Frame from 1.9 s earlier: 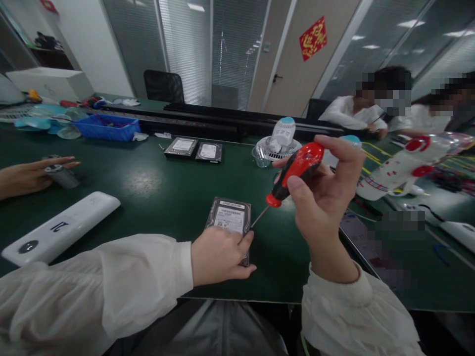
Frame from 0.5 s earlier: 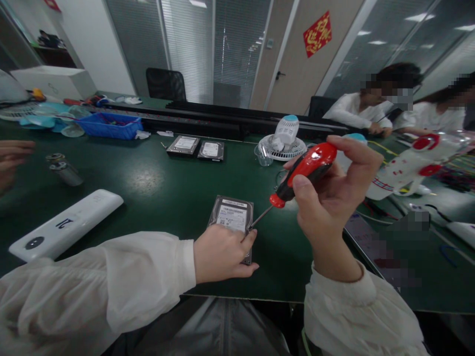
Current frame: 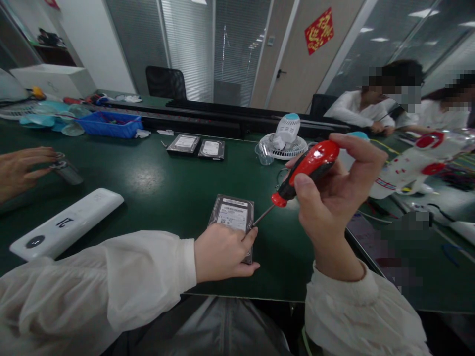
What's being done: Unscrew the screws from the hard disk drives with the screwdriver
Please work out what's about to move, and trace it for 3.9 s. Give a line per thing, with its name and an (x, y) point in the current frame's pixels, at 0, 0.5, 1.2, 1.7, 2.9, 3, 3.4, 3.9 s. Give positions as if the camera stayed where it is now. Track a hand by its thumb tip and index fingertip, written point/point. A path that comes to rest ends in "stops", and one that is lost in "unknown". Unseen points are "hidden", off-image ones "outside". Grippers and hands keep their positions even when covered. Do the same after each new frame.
red and black screwdriver: (297, 180) (296, 181) (305, 179) (332, 174) (348, 175) (347, 175) (343, 176) (351, 177)
dark hard drive with white label: (232, 222) (232, 222) (232, 223) (238, 233) stops
left hand: (258, 267)/(255, 228) (258, 266)/(254, 228) (261, 273)/(254, 231) (253, 224)/(251, 227) (256, 223)/(252, 225) (257, 223)/(254, 226) (268, 207)/(269, 207) (285, 181)/(290, 183)
right hand: (292, 180)/(332, 139) (290, 181)/(329, 140) (307, 174)/(351, 135) (343, 161)/(382, 133) (375, 157)/(425, 125) (375, 156)/(412, 131) (364, 158)/(419, 120) (380, 160)/(438, 120)

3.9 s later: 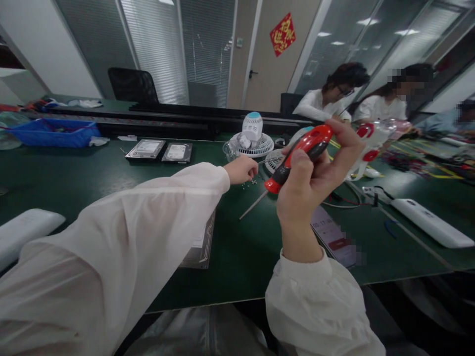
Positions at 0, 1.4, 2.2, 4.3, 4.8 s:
red and black screwdriver: (286, 170) (257, 231) (253, 233) stops
dark hard drive with white label: (202, 240) (202, 240) (202, 240) (207, 149) (207, 150)
left hand: (249, 178)/(254, 179) (178, 203)/(181, 209) (177, 271)/(176, 214) (189, 169)/(158, 147) (192, 162)/(163, 145)
right hand: (303, 152)/(333, 112) (257, 247)/(254, 243) (208, 249)/(222, 230) (208, 144)/(211, 148) (206, 143)/(211, 146)

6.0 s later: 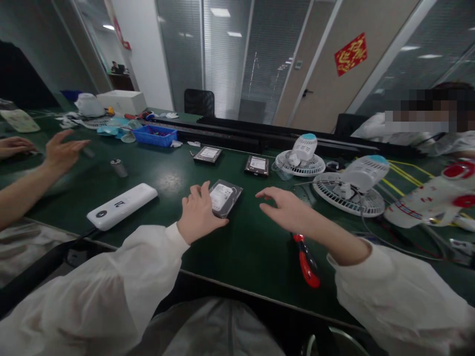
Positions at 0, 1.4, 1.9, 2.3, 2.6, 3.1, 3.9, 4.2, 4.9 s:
red and black screwdriver: (303, 250) (303, 250) (307, 245) (352, 198) (310, 182) (288, 182) (284, 184) (269, 191) (266, 193)
silver-edged hard drive with white label: (222, 198) (252, 243) stops
left hand: (225, 219)/(207, 182) (235, 265)/(232, 223) (229, 261)/(232, 235) (231, 276)/(239, 232) (231, 268)/(237, 231) (234, 267)/(237, 229) (236, 269)/(237, 228) (237, 270)/(239, 230) (237, 271)/(239, 232)
right hand: (259, 205)/(254, 197) (302, 259)/(295, 259) (305, 254)/(317, 253) (354, 191)/(376, 178) (325, 163)/(319, 150) (283, 171)/(307, 165) (276, 189)/(321, 155) (262, 192)/(293, 160) (257, 194)/(284, 165)

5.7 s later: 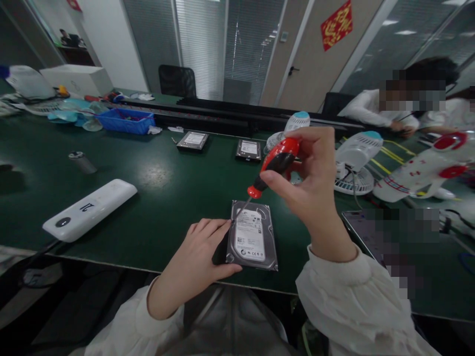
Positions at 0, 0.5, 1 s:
right hand: (259, 174)/(283, 142) (264, 163)/(276, 139) (271, 161)/(276, 134)

